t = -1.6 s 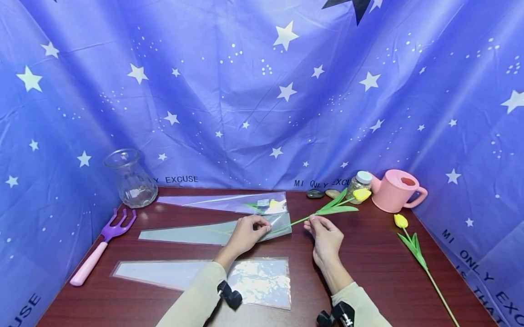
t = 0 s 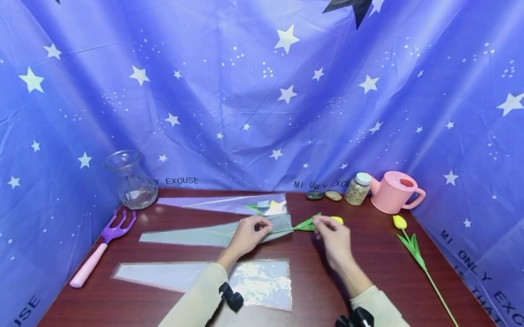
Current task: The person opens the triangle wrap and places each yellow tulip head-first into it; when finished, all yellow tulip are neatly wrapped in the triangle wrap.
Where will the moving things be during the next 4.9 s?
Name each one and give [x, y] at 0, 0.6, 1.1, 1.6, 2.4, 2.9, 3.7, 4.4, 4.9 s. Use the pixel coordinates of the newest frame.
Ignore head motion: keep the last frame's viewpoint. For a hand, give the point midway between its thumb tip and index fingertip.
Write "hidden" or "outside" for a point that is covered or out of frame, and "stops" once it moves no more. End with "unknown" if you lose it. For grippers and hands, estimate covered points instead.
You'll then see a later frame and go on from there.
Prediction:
yellow tulip with green stem: [294, 229] [294, 229] [295, 229] [294, 229] [281, 231] [270, 231] [261, 231] stops
right hand: [317, 220] [333, 210] [329, 220] [328, 225] [311, 230] [299, 231] [292, 229] [306, 232] [307, 231]

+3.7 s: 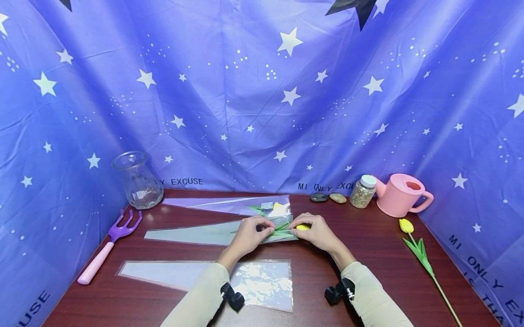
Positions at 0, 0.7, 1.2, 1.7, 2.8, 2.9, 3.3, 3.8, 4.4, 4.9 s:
yellow tulip with green stem: [264, 233] [262, 233] [262, 233] [252, 233] [244, 233] stops
left hand: [279, 230] [279, 231] [279, 231] [280, 230] [275, 227] [272, 229] [267, 261] [272, 277] stops
right hand: [295, 231] [309, 234] [310, 233] [300, 231] [311, 232] [314, 236] [302, 265] [292, 278] [289, 281] [288, 274]

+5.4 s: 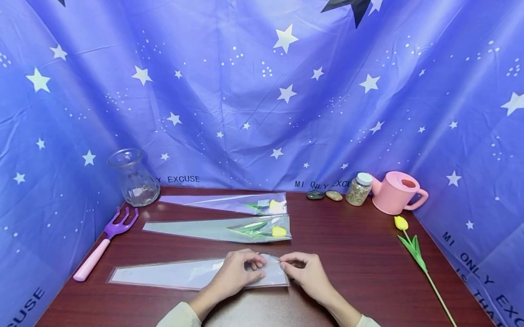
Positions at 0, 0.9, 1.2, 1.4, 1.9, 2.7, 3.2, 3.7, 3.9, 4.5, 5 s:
yellow tulip with green stem: [423, 266] [423, 266] [423, 266] [423, 266] [423, 266] [423, 266] [423, 266] [422, 265] [421, 265] [405, 235] [382, 230]
right hand: [283, 265] [293, 260] [322, 248] [354, 243] [422, 259] [443, 277] [436, 281] [438, 284] [439, 283] [410, 249] [383, 238]

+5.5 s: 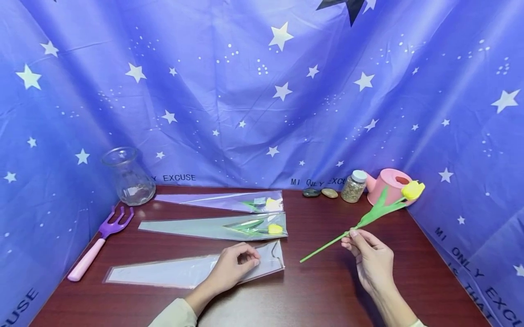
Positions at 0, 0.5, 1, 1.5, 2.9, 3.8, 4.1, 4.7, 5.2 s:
yellow tulip with green stem: [360, 224] [344, 228] [324, 236] [310, 241] [293, 249] [290, 258] stops
right hand: [356, 231] [337, 234] [318, 244] [304, 248] [288, 258] [330, 233] [339, 226] [331, 241] [330, 247]

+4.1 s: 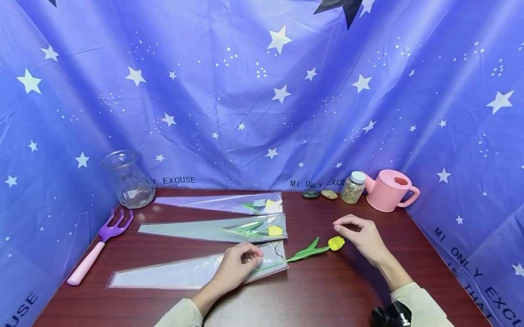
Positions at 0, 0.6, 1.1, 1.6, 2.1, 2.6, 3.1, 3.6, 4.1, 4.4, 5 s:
yellow tulip with green stem: [291, 259] [291, 260] [291, 260] [292, 261] [289, 260] [276, 262] [264, 265] [252, 267] stops
right hand: [339, 227] [330, 242] [330, 248] [331, 253] [328, 254] [312, 255] [298, 260] [286, 262] [285, 263] [293, 262] [303, 262]

